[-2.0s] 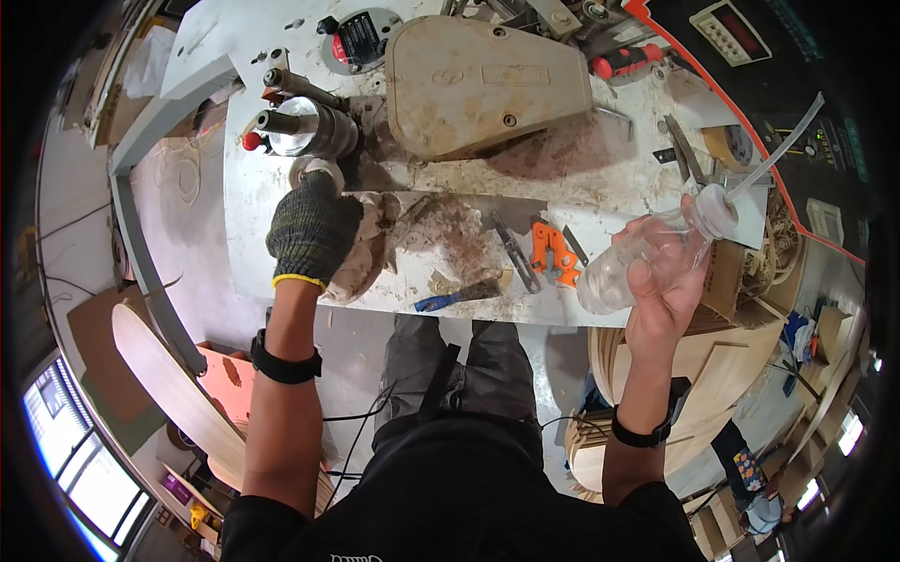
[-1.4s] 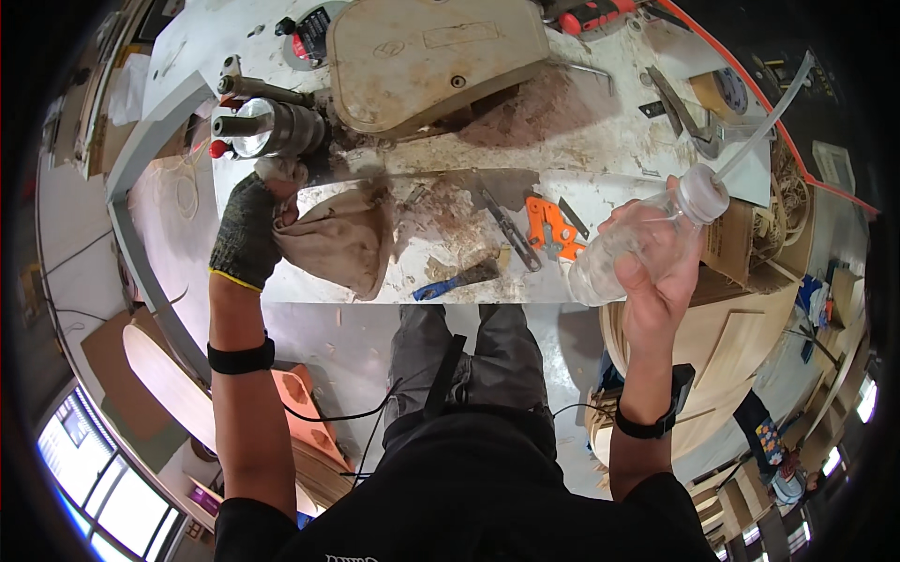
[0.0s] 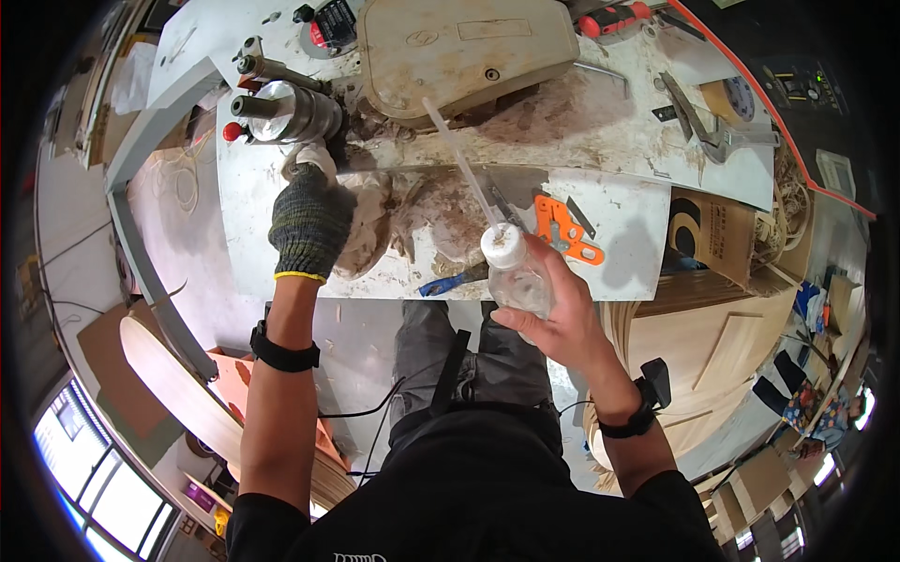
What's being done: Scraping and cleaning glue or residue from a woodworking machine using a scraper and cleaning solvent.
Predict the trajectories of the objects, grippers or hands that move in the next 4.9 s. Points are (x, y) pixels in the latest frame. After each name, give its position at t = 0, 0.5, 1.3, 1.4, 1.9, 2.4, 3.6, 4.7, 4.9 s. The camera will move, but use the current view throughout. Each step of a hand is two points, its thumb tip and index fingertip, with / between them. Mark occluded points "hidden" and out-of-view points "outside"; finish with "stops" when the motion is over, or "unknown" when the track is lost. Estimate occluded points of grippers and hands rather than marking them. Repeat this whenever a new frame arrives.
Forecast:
clear plastic squeeze bottle with tube nozzle: (517, 277) (464, 265) (438, 246) (438, 246) (472, 256) (544, 267) (524, 294) (536, 329) (528, 331)
stained beige cloth rag: (359, 225) (371, 232) (367, 225) (366, 225) (398, 226) (396, 216) (373, 216) (369, 276) (384, 259)
left hand: (342, 189)/(324, 177) (340, 214)/(323, 191) (340, 190)/(321, 185) (341, 190)/(321, 185) (383, 181)/(362, 173) (355, 178)/(342, 181) (310, 159)/(320, 147) (297, 272)/(301, 262) (292, 254)/(293, 248)
right hand: (496, 316)/(521, 235) (461, 306)/(477, 237) (424, 271)/(450, 214) (423, 273)/(450, 215) (467, 296)/(480, 223) (525, 309)/(544, 228) (500, 338)/(524, 243) (523, 345)/(553, 297) (524, 343)/(550, 308)

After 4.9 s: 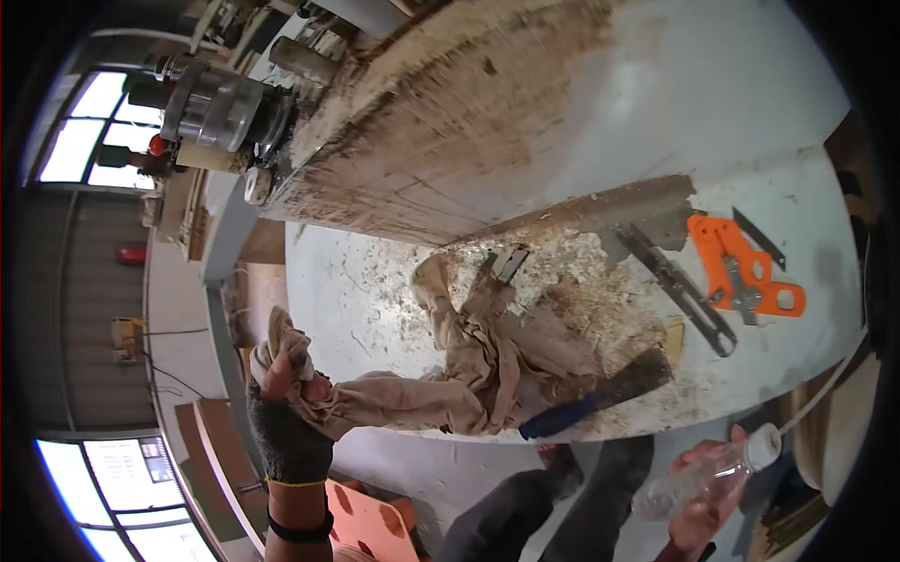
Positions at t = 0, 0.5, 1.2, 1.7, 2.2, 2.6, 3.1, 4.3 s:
clear plastic squeeze bottle with tube nozzle: (703, 476) (671, 475) (509, 417) (403, 384) (558, 324) (576, 349) hidden hidden
stained beige cloth rag: (443, 377) (427, 369) (339, 276) (376, 238) (371, 209) (293, 204) (326, 152) (426, 222)
left hand: (276, 351)/(288, 347) (237, 337)/(253, 349) (288, 229)/(303, 213) (341, 212)/(350, 211) (359, 197)/(370, 197) (272, 165)/(295, 160) (319, 128)/(337, 127) (351, 174)/(379, 182)
right hand: (696, 504)/(738, 424) (650, 510)/(668, 441) (402, 504)/(520, 298) (271, 413)/(455, 195) (415, 440)/(538, 166) outside/(529, 157) unknown

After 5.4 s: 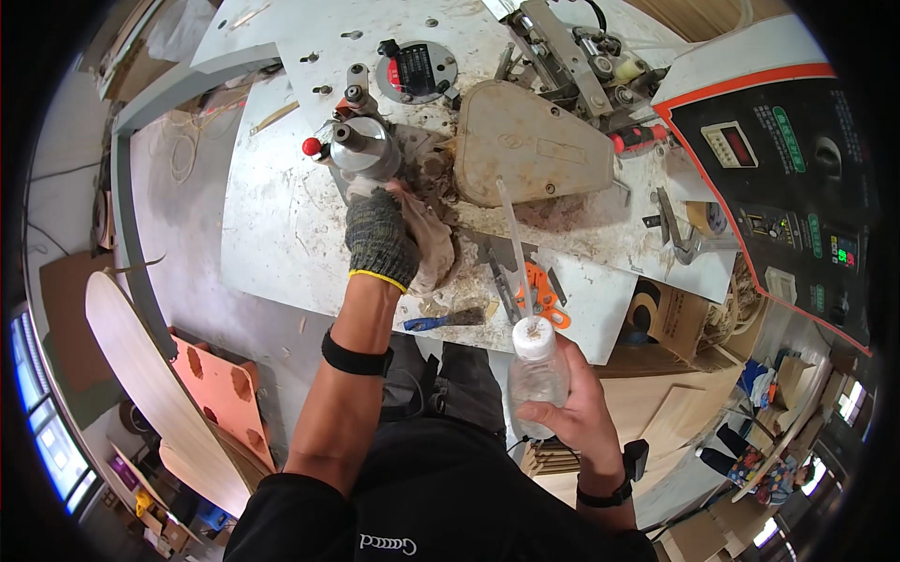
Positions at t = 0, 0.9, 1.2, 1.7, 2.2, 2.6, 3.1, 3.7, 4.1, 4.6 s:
clear plastic squeeze bottle with tube nozzle: (537, 378) (526, 385) (509, 376) (496, 325) (491, 317) (524, 333) (599, 310) (621, 295) (599, 289) (637, 284)
stained beige cloth rag: (427, 239) (426, 239) (416, 243) (411, 244) (423, 245) (360, 293) (257, 319) (265, 337) (272, 380) (271, 333)
left hand: (397, 192)/(395, 187) (389, 179)/(396, 180) (387, 183)/(393, 180) (406, 216)/(402, 203) (426, 283)/(429, 273) (323, 310)/(329, 319) (209, 328)/(203, 313) (232, 397)/(223, 385) (245, 388)/(234, 380) (221, 369)/(215, 358)
right hand: (517, 412)/(538, 335) (506, 422)/(524, 346) (487, 402)/(509, 333) (475, 345)/(499, 285) (473, 340)/(492, 283) (503, 358)/(526, 290) (587, 305)/(618, 296) (636, 296)/(651, 291) (600, 293)/(639, 294) (626, 286)/(656, 282)

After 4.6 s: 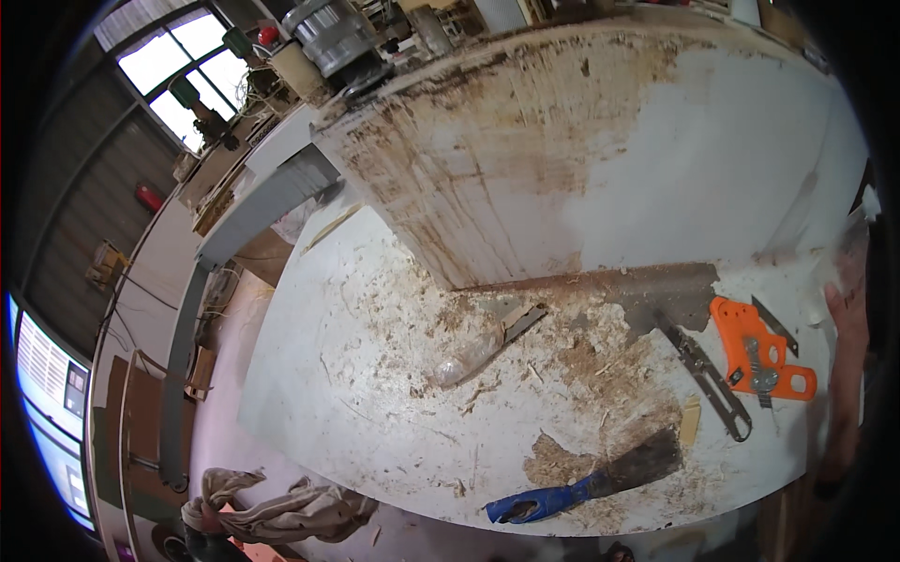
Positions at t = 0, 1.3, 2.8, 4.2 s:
clear plastic squeeze bottle with tube nozzle: (837, 274) (785, 387) (379, 345) hidden
stained beige cloth rag: (288, 511) (144, 532) hidden (124, 494)
left hand: (193, 508)/(192, 493) (134, 506)/(130, 499) (160, 492)/(155, 480) (112, 487)/(116, 479)
right hand: (830, 287)/(848, 248) (761, 382)/(773, 330) (371, 337)/(389, 332) (155, 545)/(153, 499)

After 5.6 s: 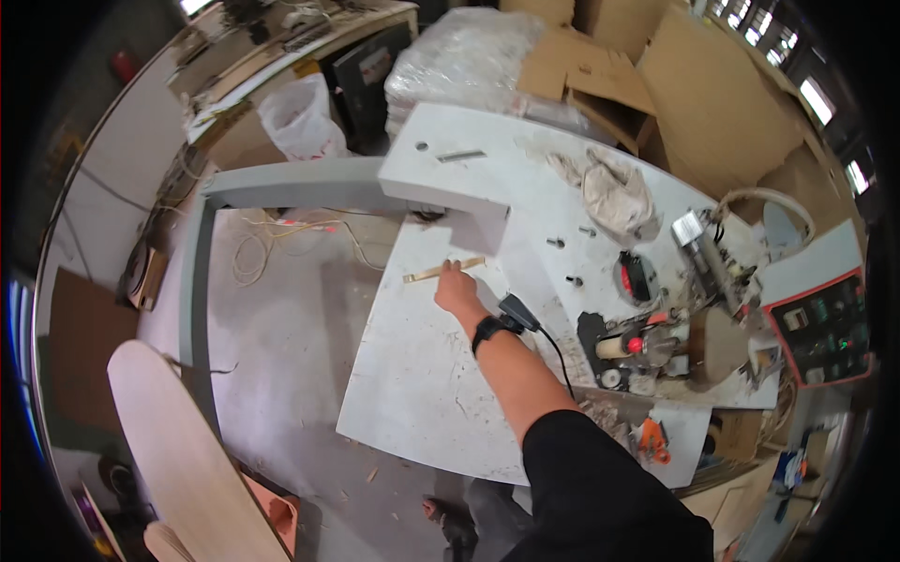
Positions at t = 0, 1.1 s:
right hand: (444, 282)/(449, 260) (451, 300)/(453, 300)

